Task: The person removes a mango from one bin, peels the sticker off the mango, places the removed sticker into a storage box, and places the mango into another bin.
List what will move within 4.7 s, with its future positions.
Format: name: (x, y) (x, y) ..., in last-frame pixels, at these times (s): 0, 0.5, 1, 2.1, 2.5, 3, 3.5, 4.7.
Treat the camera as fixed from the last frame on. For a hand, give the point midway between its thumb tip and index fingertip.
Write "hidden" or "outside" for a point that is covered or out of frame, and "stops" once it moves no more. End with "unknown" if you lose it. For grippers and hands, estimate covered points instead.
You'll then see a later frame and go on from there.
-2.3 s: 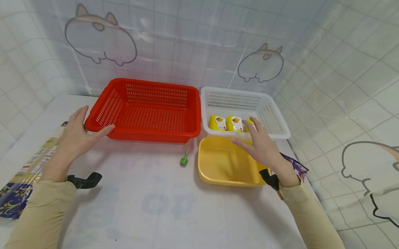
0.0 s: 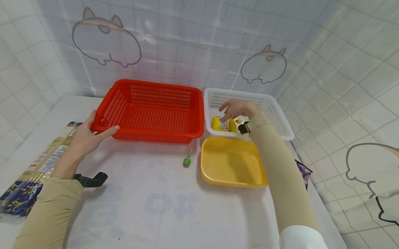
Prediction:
white fruit sticker: (224, 124) (224, 124) (220, 122) (217, 122) (217, 121) (218, 119) (217, 116) (224, 112)
right hand: (214, 116) (214, 120) (211, 123) (210, 125) (209, 126) (210, 122) (211, 120) (216, 113)

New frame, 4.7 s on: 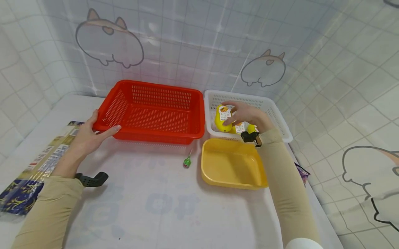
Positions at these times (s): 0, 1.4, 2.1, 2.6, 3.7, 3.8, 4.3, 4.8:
yellow mango: (223, 119) (225, 122) (220, 130) (216, 137) (202, 147) (198, 149) (188, 157) (179, 164)
white fruit sticker: (225, 113) (228, 117) (224, 126) (220, 133) (205, 144) (202, 146) (191, 153) (181, 161)
right hand: (217, 115) (219, 118) (214, 126) (210, 132) (196, 145) (192, 147) (181, 155) (172, 162)

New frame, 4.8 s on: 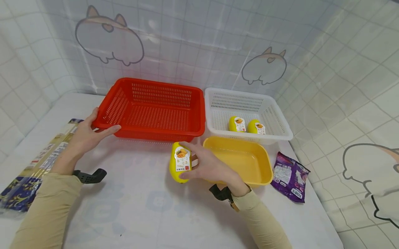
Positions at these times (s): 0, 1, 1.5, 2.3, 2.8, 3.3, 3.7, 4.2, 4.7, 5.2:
yellow mango: (180, 163) (169, 175) stops
white fruit sticker: (182, 159) (170, 171) stops
left hand: (99, 116) (97, 114) (100, 111) (145, 143) (156, 170) (163, 172) stops
right hand: (172, 160) (161, 173) (162, 173) (162, 172) (163, 170) (165, 169) (169, 161) stops

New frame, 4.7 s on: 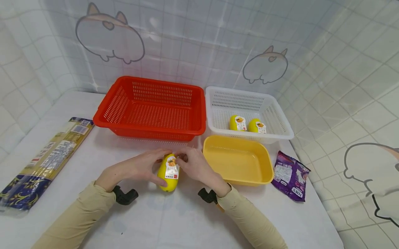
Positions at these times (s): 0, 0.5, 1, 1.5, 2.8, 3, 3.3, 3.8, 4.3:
white fruit sticker: (172, 168) (173, 168) (172, 167) (173, 167) (180, 160) (182, 159) (187, 155) (194, 149) (199, 146)
right hand: (168, 160) (168, 161) (168, 160) (168, 160) (175, 155) (178, 153) (183, 150) (191, 146) (195, 145)

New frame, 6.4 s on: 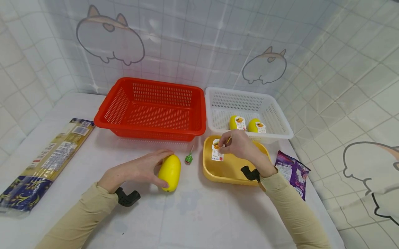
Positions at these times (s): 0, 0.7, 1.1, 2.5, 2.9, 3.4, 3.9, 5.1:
white fruit sticker: (218, 150) (217, 156) (216, 157) stops
right hand: (214, 151) (213, 157) (212, 158) (211, 161) (212, 161) (215, 161) (217, 161) (219, 159)

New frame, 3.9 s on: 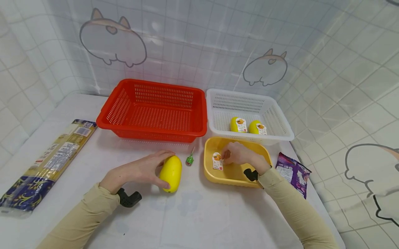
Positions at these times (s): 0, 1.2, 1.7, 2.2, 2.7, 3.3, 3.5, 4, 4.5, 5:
left hand: (167, 172) (167, 171) (166, 171) (167, 172) (167, 171) (167, 172) (167, 171) (166, 167) (149, 149) (122, 124)
right hand: (217, 162) (220, 161) (216, 159) (204, 154) (182, 161) (168, 166) stops

